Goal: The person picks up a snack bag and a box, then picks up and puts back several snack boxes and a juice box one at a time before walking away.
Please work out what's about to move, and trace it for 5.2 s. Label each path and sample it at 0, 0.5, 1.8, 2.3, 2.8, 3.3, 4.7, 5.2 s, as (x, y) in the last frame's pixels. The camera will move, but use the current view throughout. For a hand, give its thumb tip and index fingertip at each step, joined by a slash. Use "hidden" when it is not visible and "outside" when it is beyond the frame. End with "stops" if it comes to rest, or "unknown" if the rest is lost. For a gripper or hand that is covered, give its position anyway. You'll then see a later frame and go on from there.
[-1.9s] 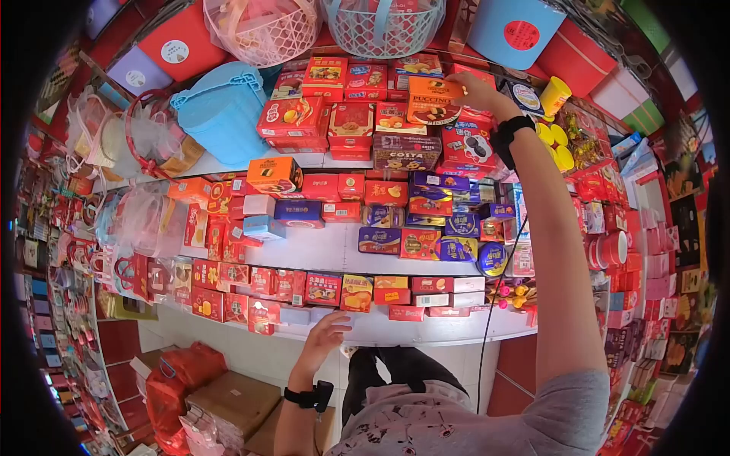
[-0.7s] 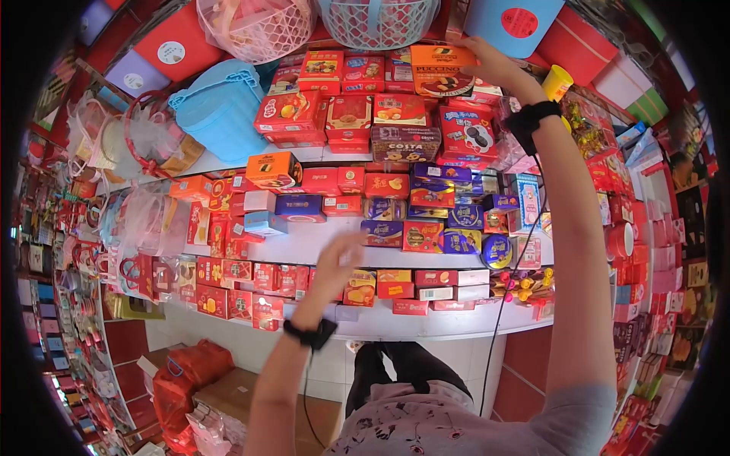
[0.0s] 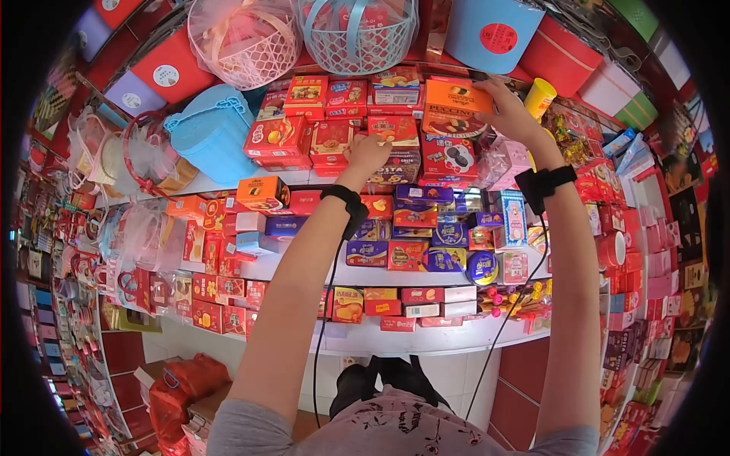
orange Puccino box: (457, 107) (409, 106) (417, 172) hidden hidden hidden hidden hidden
left hand: (391, 145)/(378, 137) (378, 155)/(373, 144) (398, 389)/(409, 363) outside outside outside unknown
right hand: (480, 115)/(474, 85) (431, 108)/(426, 84) (493, 394)/(494, 377) outside outside outside unknown

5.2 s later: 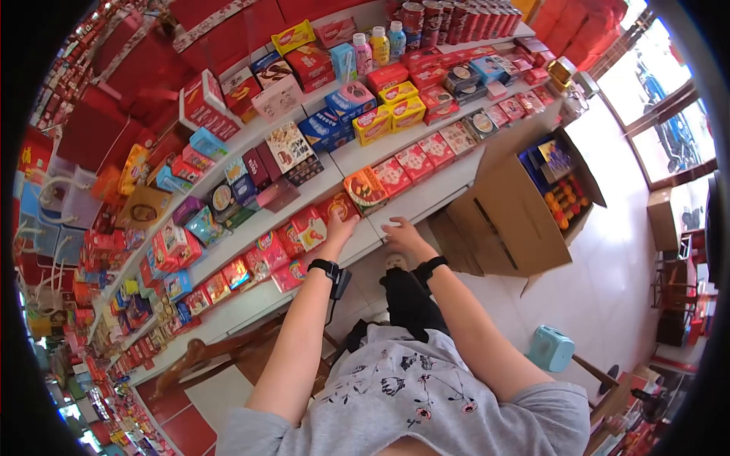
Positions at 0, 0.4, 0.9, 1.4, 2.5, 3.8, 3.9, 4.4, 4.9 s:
small orange snack box: (364, 187) (367, 187) (371, 215) (361, 261) (323, 202) stops
left hand: (355, 215)/(340, 207) (358, 186)/(350, 171) (359, 219)/(345, 197) (343, 274)/(333, 250) (323, 261)/(309, 237) (342, 284)/(341, 267) (348, 293)/(346, 273) (432, 383)/(433, 369) (430, 417)/(426, 403)
right hand: (379, 226)/(388, 220) (378, 194)/(375, 201) (378, 217)/(380, 215) (370, 261)/(365, 235) (331, 197)/(323, 190) (367, 273)/(368, 258) (371, 291)/(371, 260) (449, 383)/(451, 366) (481, 390)/(484, 377)

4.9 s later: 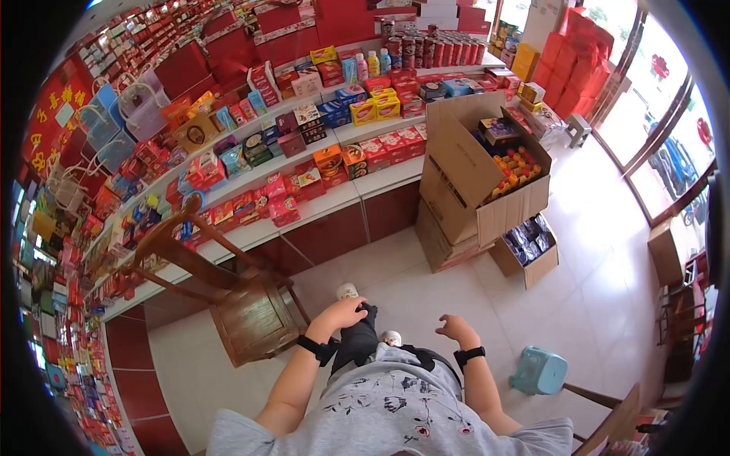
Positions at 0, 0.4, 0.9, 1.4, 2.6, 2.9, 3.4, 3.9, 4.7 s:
small blue and pink Oreo box: (350, 93) (350, 93) (350, 93) (350, 93) (347, 95) (347, 93) (374, 88) (378, 87) (389, 80)
large blue and pink Oreo box: (332, 109) (332, 109) (332, 109) (332, 109) (330, 110) (331, 110) (340, 107) (340, 99) (297, 102)
left hand: (366, 314)/(365, 301) (361, 334)/(359, 322) (353, 313)/(352, 303) (306, 244)/(306, 237) (329, 114)/(332, 122) (326, 113)/(331, 120) (326, 110)/(328, 119) (325, 98)/(330, 109) (280, 111)/(277, 118)
right hand: (437, 332)/(442, 320) (423, 331)/(426, 320) (414, 314)/(416, 304) (371, 232)/(373, 224) (339, 100)/(350, 82) (340, 96)/(350, 78) (368, 82)/(376, 63) (373, 80)/(380, 60) (383, 73)/(392, 54)

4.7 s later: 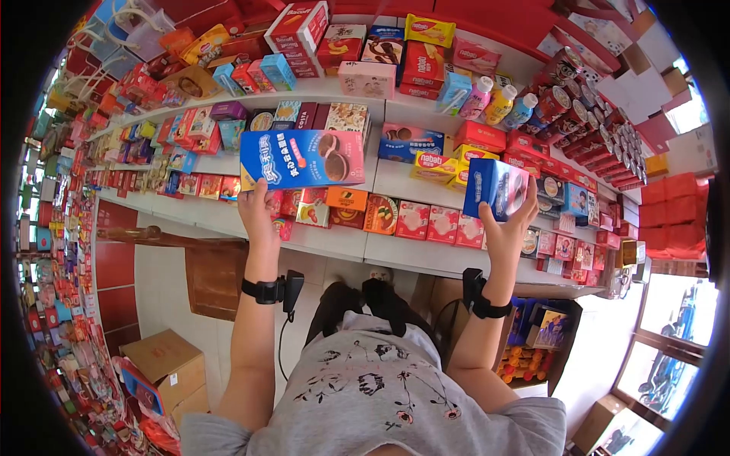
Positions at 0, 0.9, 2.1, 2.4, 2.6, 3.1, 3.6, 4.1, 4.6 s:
small blue and pink Oreo box: (495, 190) (467, 246) (428, 196) stops
large blue and pink Oreo box: (302, 158) (384, 109) (375, 97) (341, 92) (312, 85) (323, 86) (341, 102) (350, 108) (352, 105)
left hand: (260, 179)/(258, 180) (373, 111)/(374, 82) (357, 110)/(354, 82) (320, 108)/(304, 78) (279, 104)/(260, 78) (299, 104)/(282, 80) (309, 109)/(292, 83) (316, 107)/(300, 84) (319, 105)/(301, 81)
right hand: (486, 208)/(535, 178) (450, 260)/(502, 237) (409, 200)/(438, 181) (392, 194)/(409, 169) (384, 158)/(383, 145) (388, 149)/(384, 143) stops

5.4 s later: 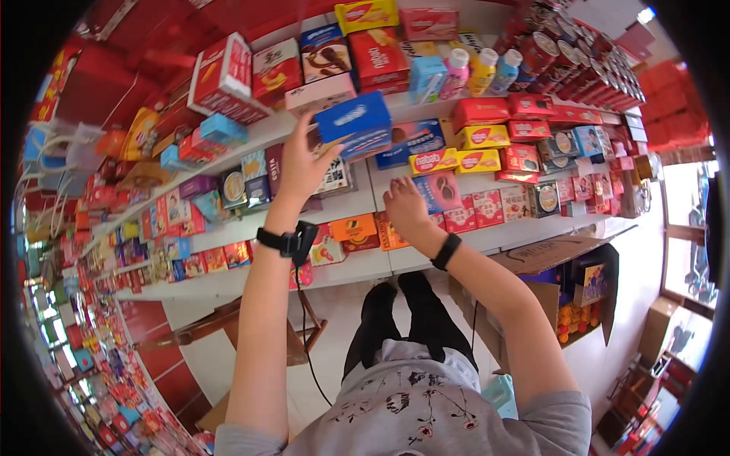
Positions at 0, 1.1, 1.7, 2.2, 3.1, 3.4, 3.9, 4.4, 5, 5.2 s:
small blue and pink Oreo box: (438, 192) (438, 192) (438, 192) (438, 192) (438, 191) (437, 191) (365, 174) (357, 159) (352, 163) (352, 163)
large blue and pink Oreo box: (354, 128) (344, 138) (341, 138) (337, 131) stops
left hand: (334, 144)/(315, 112) (304, 175)/(303, 161) (290, 190)/(292, 178) (307, 192)/(310, 181) (387, 237)/(395, 227) (379, 260)/(386, 250) (352, 272)/(355, 259) (343, 288)/(347, 277) (347, 281)/(352, 273) (358, 279)/(364, 270)
right hand: (391, 212)/(391, 190) (363, 152)/(366, 121) (357, 150)/(357, 120) (382, 151)/(385, 122) (417, 202)/(404, 186) (415, 197)/(410, 184) (354, 197)/(379, 149) (346, 182)/(373, 146) (410, 182)/(412, 154) (443, 162)/(435, 149)

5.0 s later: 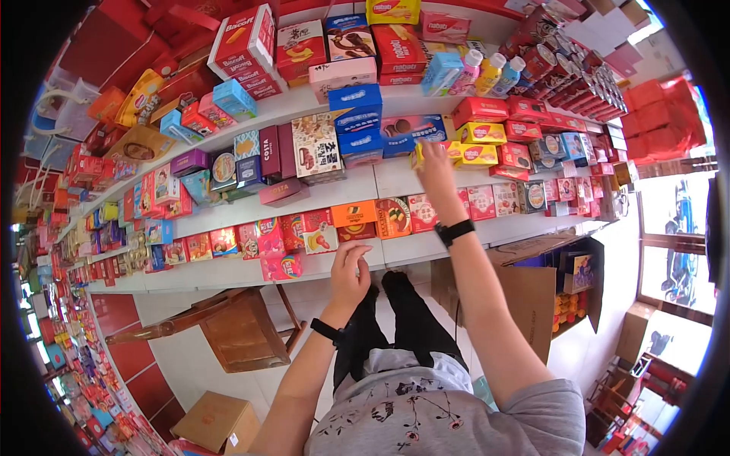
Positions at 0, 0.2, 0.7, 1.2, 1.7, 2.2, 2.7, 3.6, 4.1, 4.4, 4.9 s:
long blue and pink Oreo box: (413, 133) (413, 133) (413, 133) (413, 133) (415, 134) (424, 136) (442, 137) (417, 139) (405, 134) (413, 133) (413, 133)
yellow Nabati wafer box: (437, 154) (435, 151) (426, 136) (396, 238) (364, 252) (366, 256) (363, 265) (395, 251) (406, 240) (406, 239) (408, 227)
left hand: (359, 259)/(367, 248) (370, 257)/(379, 246) (373, 261)/(382, 249) (391, 257)/(373, 238) (365, 271)/(349, 258) (366, 274)/(349, 261) (361, 281)/(345, 265) (394, 270)/(376, 252) (402, 263)/(387, 246) (403, 260)/(388, 244) (404, 246)/(386, 225)
right hand: (419, 166)/(424, 140) (450, 151)/(443, 139) (443, 137)/(438, 118) (415, 208)/(407, 189) (420, 141)/(415, 151) (423, 131)/(425, 143) (447, 134)/(462, 135) (420, 118)/(414, 117) (418, 127)/(414, 117) (407, 176)/(407, 165) (415, 190)/(407, 182)

